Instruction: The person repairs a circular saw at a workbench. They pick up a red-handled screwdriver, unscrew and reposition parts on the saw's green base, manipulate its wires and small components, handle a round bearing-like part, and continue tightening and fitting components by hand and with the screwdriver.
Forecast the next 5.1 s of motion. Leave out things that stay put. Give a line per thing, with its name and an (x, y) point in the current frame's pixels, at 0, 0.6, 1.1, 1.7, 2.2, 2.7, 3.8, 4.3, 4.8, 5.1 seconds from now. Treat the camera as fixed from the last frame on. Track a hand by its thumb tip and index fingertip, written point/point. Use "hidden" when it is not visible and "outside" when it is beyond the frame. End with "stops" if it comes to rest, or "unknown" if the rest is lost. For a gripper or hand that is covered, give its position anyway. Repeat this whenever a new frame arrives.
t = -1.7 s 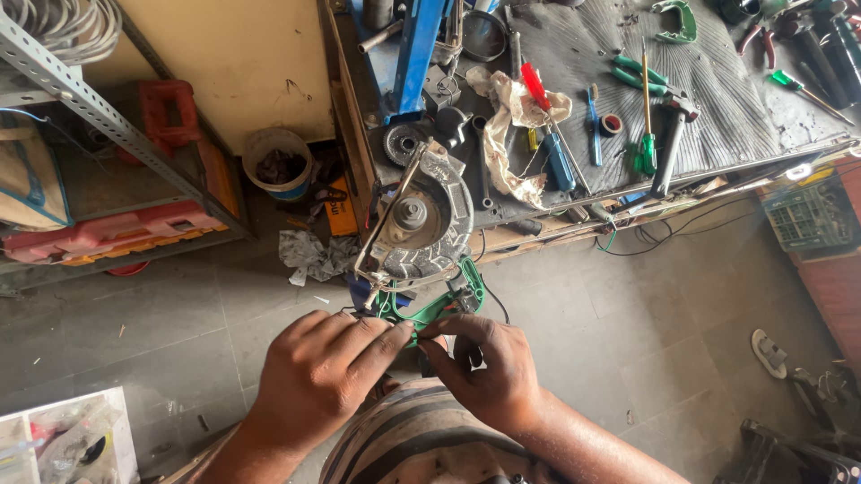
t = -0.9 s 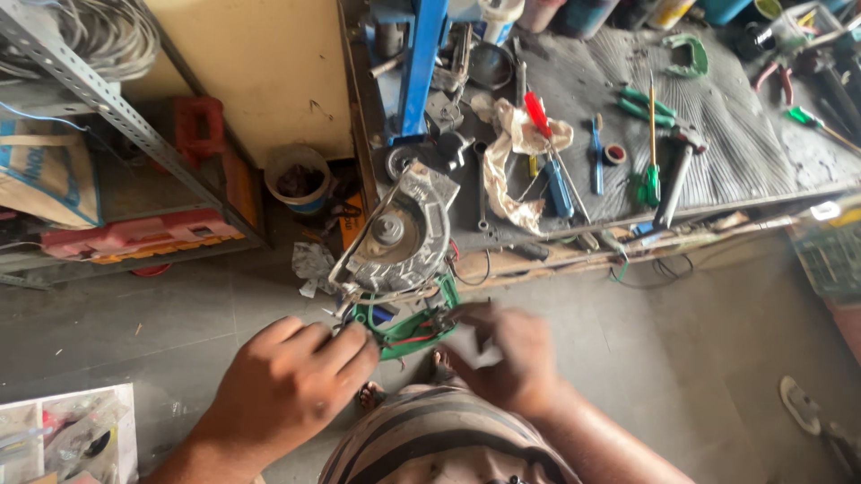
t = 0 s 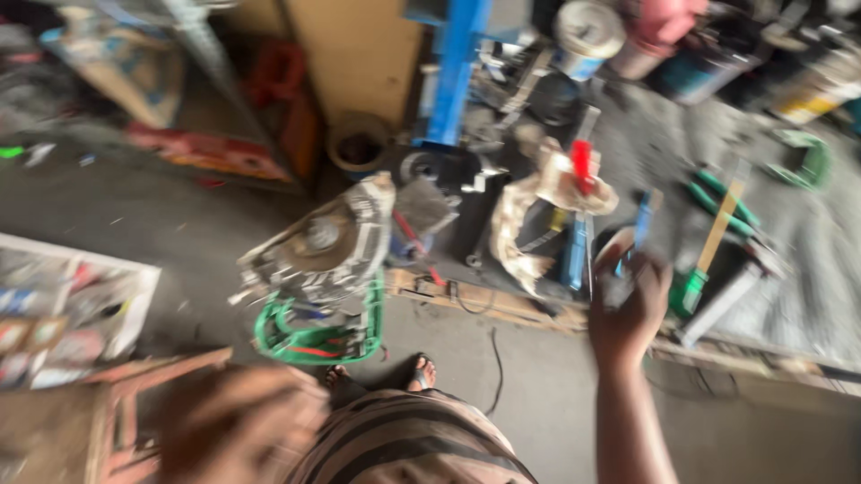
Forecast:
roll of black tape with red core: (619, 258) (205, 422) (204, 405) (179, 417) (252, 379) (239, 362) (240, 344) (226, 320) (260, 332) (253, 327)
left hand: (327, 416)/(327, 387) (285, 424)/(265, 396) (251, 450)/(252, 408) (211, 462)/(218, 436) (274, 443)/(261, 404) (267, 428)/(267, 394) (269, 399)/(267, 366) (275, 374)/(266, 345) (288, 381)/(272, 330) (293, 365)/(260, 330)
right hand: (588, 270)/(610, 254) (366, 429)/(367, 395) (301, 423)/(306, 383) (287, 441)/(287, 443) (322, 402)/(339, 392) (297, 390)/(299, 359) (294, 409)/(293, 375) (300, 381)/(309, 365) (299, 379)/(300, 372) (298, 378)/(297, 368)

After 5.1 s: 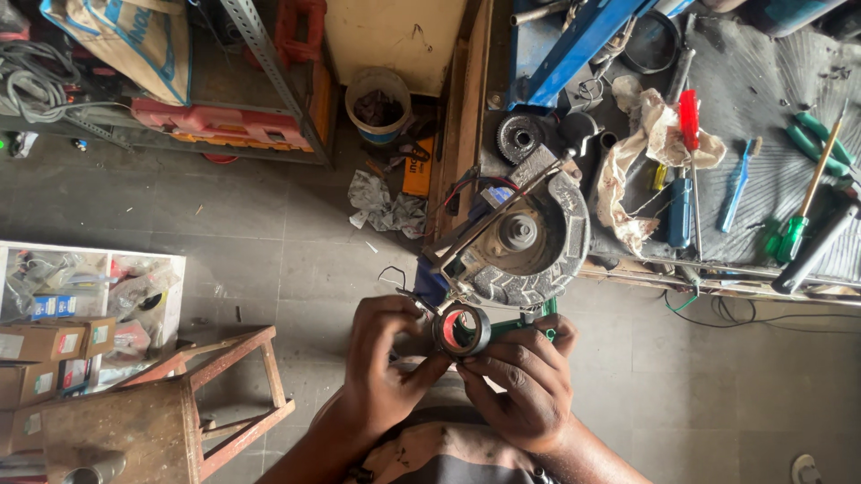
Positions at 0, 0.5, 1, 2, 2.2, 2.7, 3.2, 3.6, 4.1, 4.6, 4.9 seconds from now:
roll of black tape with red core: (461, 329) (470, 324) (469, 320) (433, 371) (434, 380) (463, 352) (475, 338) (453, 338) (435, 383) (464, 375) (474, 355)
left hand: (447, 352)/(418, 324) (453, 348)/(437, 308) (445, 343)/(436, 307) (443, 395)/(419, 371) (430, 418)/(429, 379) (471, 390)/(435, 311) (445, 356)/(420, 297) (445, 362)/(422, 364) (421, 416)/(412, 387) (464, 416)/(447, 326) (477, 390)/(453, 310)
right hand: (466, 366)/(474, 358) (466, 364)/(477, 355) (465, 361)/(475, 352) (458, 361)/(469, 356) (459, 361)/(466, 353) (457, 383)/(466, 360) (471, 367)/(463, 345) (458, 374)/(464, 360) (459, 366)/(460, 351) (466, 381)/(466, 361) (458, 385)/(461, 346)

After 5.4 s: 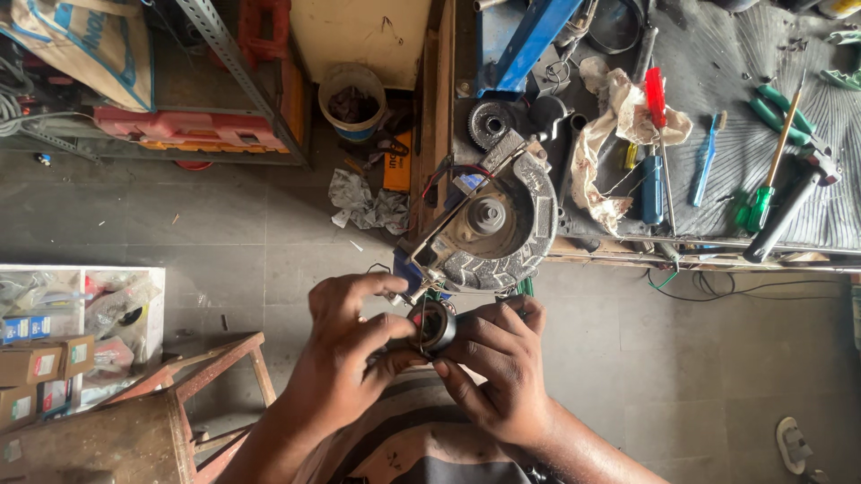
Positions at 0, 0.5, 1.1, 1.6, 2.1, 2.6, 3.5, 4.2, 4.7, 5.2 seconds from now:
roll of black tape with red core: (433, 324) (407, 376) (422, 373) (453, 332) (410, 355) (427, 374) (452, 336) (433, 346) (421, 353) (410, 345)
left hand: (420, 360)/(412, 334) (404, 406)/(391, 384) (413, 411)/(399, 304) (472, 376)/(408, 274) (411, 378)/(403, 340) (412, 406)/(396, 321) (454, 392)/(473, 333) (425, 348)/(440, 312) (394, 345)/(425, 335) (405, 374)/(402, 348)

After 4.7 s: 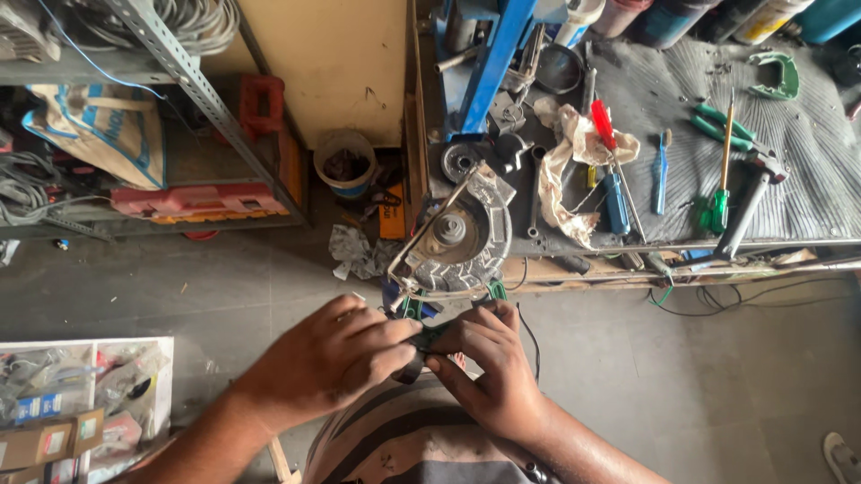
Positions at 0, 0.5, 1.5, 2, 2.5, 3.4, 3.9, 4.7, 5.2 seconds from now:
roll of black tape with red core: (409, 364) (403, 365) (415, 367) hidden hidden (420, 331) (411, 351) (382, 382) (373, 395)
left hand: (386, 363)/(409, 345) (401, 394)/(395, 368) (408, 392)/(395, 368) (416, 366)/(448, 324) (401, 360)/(424, 330) (420, 367)/(398, 329) (409, 372)/(402, 358) (403, 405)/(392, 355) (383, 400)/(391, 377)
right hand: (431, 363)/(438, 353) (429, 363)/(428, 345) (429, 375)/(434, 364) (427, 376)/(435, 364) (423, 374)/(436, 357) (434, 365)/(437, 328) (426, 376)/(426, 338) (406, 388)/(408, 360) (399, 389)/(408, 363)

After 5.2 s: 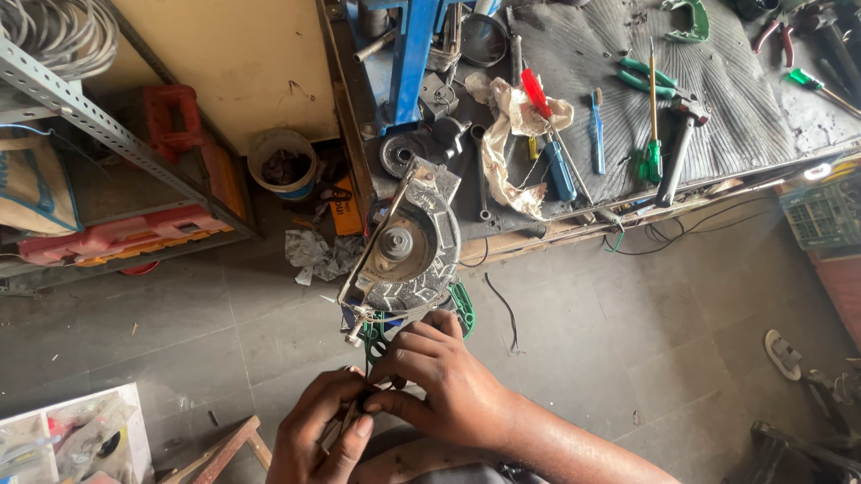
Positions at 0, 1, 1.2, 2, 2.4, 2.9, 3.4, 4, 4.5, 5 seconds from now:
roll of black tape with red core: (350, 414) (336, 434) hidden hidden hidden hidden hidden hidden hidden hidden
circular saw with green handle: (400, 265) (407, 261) (407, 264) (403, 258) (406, 269) (398, 271) (391, 280) (390, 263) (387, 261) (396, 260)
left hand: (361, 417)/(365, 390) (360, 440)/(353, 430) (322, 483)/(325, 462) (380, 378)/(395, 358) (357, 400)/(375, 381) (377, 392)/(385, 367) (381, 368)/(372, 362) (386, 385)/(382, 364) (380, 380)/(369, 368) (373, 374)/(367, 355)
right hand: (373, 409)/(377, 381) (377, 402)/(384, 392) (374, 400)/(378, 381) (403, 394)/(395, 371) (589, 293)/(594, 260) (722, 248)/(737, 226) (601, 202)/(608, 187) (423, 362)/(401, 337) (430, 363)/(426, 356) (442, 350)/(429, 344)

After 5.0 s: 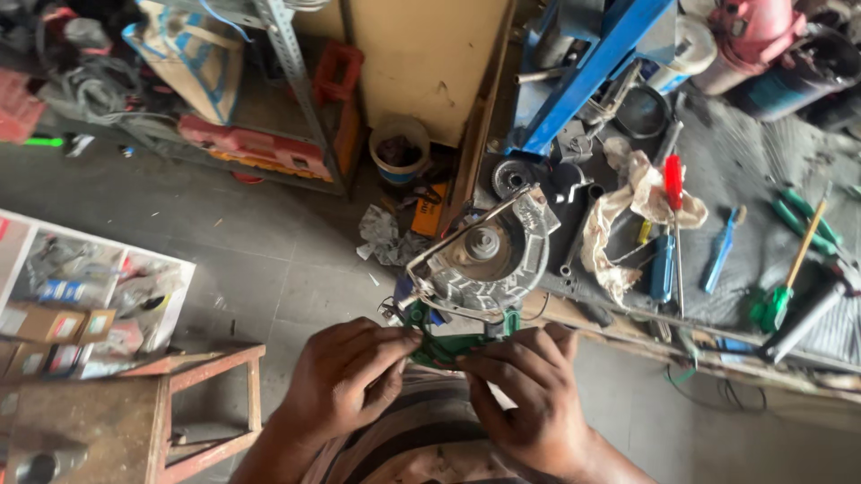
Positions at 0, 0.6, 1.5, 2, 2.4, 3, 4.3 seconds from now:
circular saw with green handle: (476, 269) (486, 288) (480, 273) (481, 277) (478, 284) (477, 284) (469, 289)
left hand: (403, 360)/(408, 339) (398, 384)/(419, 345) (393, 372)/(424, 339) (383, 386)/(405, 357) (385, 383)/(423, 356) (402, 382)/(435, 354) (383, 402)/(414, 366)
right hand: (475, 375)/(469, 360) (478, 389)/(468, 366) (445, 369)/(454, 356) (440, 380)/(445, 362) (437, 386)/(449, 370) (443, 381)/(448, 364) (435, 394)/(440, 382)

